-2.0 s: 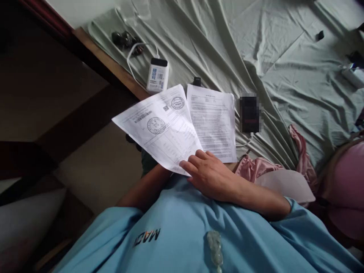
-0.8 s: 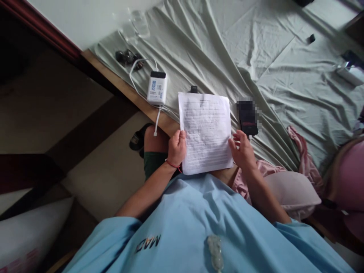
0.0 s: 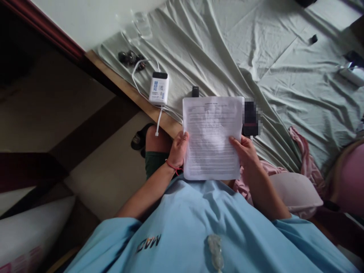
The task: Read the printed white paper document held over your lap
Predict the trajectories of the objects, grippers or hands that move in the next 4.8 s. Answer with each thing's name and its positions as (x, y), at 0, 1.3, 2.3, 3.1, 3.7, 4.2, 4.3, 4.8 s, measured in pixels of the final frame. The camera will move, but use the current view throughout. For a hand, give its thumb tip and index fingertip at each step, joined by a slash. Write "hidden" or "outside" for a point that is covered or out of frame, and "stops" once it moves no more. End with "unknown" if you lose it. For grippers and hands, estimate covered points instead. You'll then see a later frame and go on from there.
printed white paper document: (213, 138) (212, 139) (211, 142) (212, 149) (215, 146) stops
left hand: (188, 132)/(191, 138) (187, 132)/(186, 137) (187, 132)/(186, 143) (190, 134)/(188, 143) (189, 122)/(187, 129) (190, 121)/(189, 129) (189, 118)/(189, 125) (189, 116)/(191, 123)

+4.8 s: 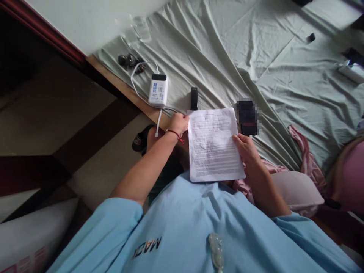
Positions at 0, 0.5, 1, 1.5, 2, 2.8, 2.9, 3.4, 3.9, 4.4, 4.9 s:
printed white paper document: (215, 145) (215, 145) (214, 144) (221, 145) (224, 130) (207, 131) stops
left hand: (189, 116)/(190, 123) (184, 113)/(193, 103) (190, 116)/(198, 108) (191, 117)/(193, 106) (182, 124)/(195, 136) (185, 129)/(184, 137) stops
right hand: (232, 135)/(230, 141) (232, 136)/(231, 141) (232, 136)/(230, 141) (242, 140)/(236, 143) (251, 133)/(243, 134) (232, 133)/(232, 134) (231, 134)/(232, 134) (231, 134)/(233, 132) (232, 134)/(233, 136) stops

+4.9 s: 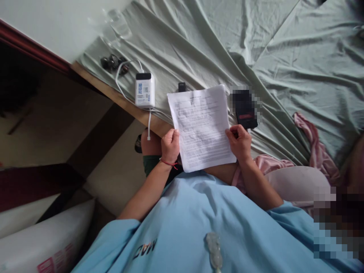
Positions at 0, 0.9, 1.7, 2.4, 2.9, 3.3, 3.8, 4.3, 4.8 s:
pink satin garment with padded cups: (295, 180) (295, 180) (283, 184) (286, 186) (278, 186) (290, 165) stops
right hand: (228, 130)/(229, 132) (227, 131)/(230, 132) (299, 165)/(300, 163) (305, 166)/(312, 174) (276, 146)/(289, 159) (252, 136)/(251, 135) (262, 84)/(259, 89) (233, 109)/(231, 110) (225, 117)/(226, 110)

